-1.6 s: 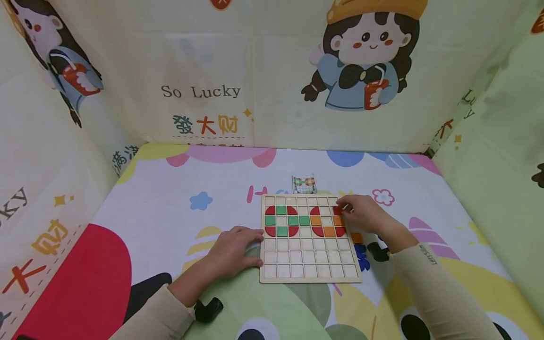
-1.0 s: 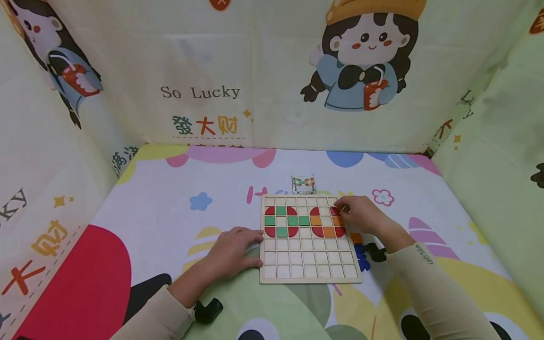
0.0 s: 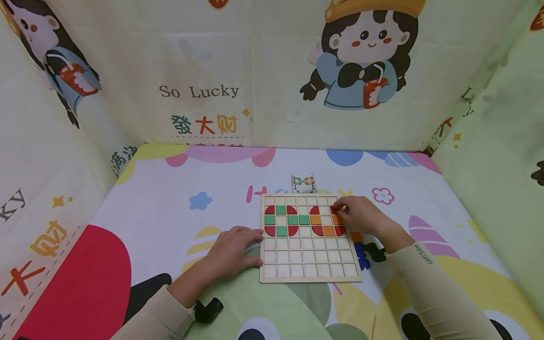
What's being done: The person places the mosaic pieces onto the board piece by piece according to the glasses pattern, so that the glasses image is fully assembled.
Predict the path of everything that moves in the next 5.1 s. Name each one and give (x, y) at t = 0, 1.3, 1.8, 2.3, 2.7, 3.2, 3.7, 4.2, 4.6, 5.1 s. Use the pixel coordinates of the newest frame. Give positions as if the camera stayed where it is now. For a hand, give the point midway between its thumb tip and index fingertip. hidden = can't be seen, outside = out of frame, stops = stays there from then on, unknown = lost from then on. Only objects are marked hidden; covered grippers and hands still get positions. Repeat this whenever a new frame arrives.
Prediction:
orange square tile: (357, 237) (356, 237) (356, 236) (356, 233) (356, 230) (355, 225) (353, 222) (352, 221) stops
right hand: (337, 211) (357, 233) (360, 233) (360, 232) (360, 230) (359, 227) (356, 225) (352, 223) (352, 222) (353, 219)

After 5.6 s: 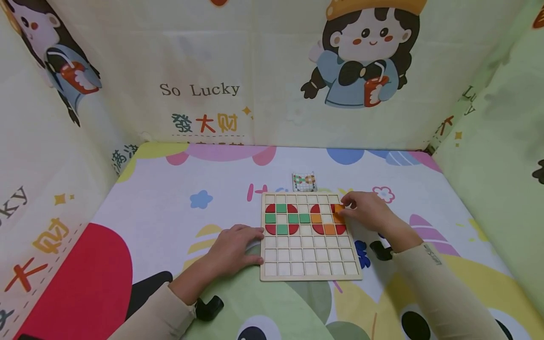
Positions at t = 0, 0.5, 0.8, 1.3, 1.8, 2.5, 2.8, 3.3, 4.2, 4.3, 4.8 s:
orange square tile: (337, 209) (328, 207) stops
right hand: (341, 211) (330, 209) (329, 209) (327, 209) (326, 208) (329, 207) (342, 209) (358, 225) (366, 246) stops

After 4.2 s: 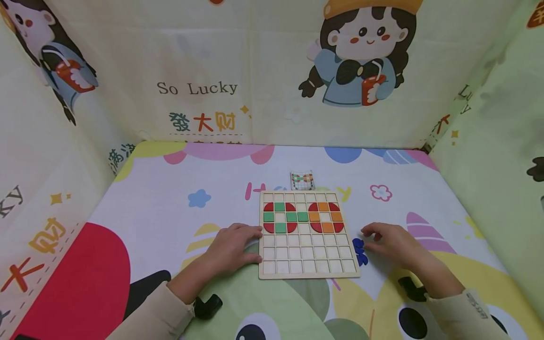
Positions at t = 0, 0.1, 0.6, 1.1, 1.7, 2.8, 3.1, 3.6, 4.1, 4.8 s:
blue semicircle tile: (359, 242) (359, 242) (358, 238) (356, 234) (355, 230) (361, 232) (361, 233) (358, 233) (359, 231) (345, 235)
right hand: (364, 244) (364, 244) (362, 241) (357, 238) (356, 235) (360, 236) (363, 235) (359, 236) (358, 238) (344, 241)

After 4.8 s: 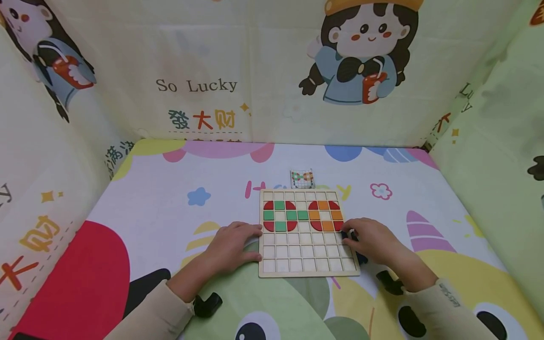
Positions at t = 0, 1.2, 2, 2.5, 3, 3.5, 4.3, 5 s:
right hand: (344, 240) (339, 241) (342, 240) (358, 235) (355, 240) (361, 237) (352, 236) (350, 244)

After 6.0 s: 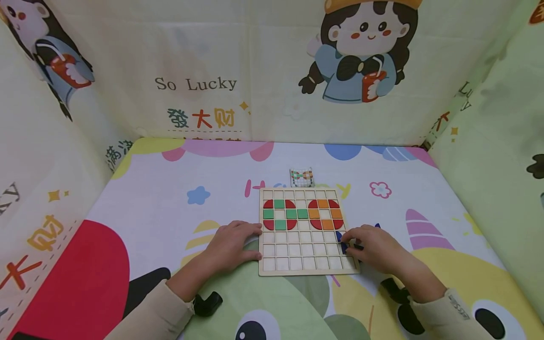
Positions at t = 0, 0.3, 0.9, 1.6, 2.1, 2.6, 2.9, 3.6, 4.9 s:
blue semicircle tile: (377, 226) (377, 226) (377, 226) (377, 226) (378, 228) (377, 225) (375, 225) (368, 225) (363, 224)
right hand: (346, 251) (345, 251) (345, 251) (363, 236) (379, 231) (377, 228) (377, 228) (371, 227) (362, 229)

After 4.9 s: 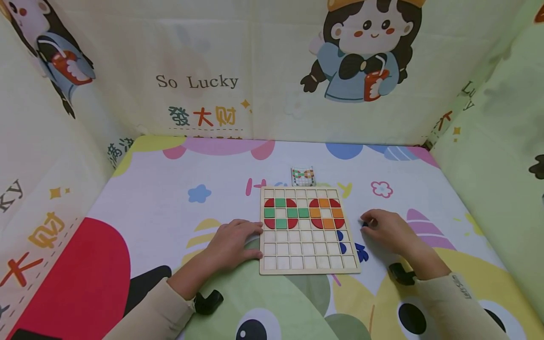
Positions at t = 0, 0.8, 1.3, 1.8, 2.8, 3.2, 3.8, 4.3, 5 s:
blue semicircle tile: (365, 224) (356, 230) (349, 238) (343, 249) (339, 258) stops
right hand: (364, 228) (354, 232) (347, 244) (341, 254) (338, 263) (338, 263) (340, 263) (351, 249) (360, 247)

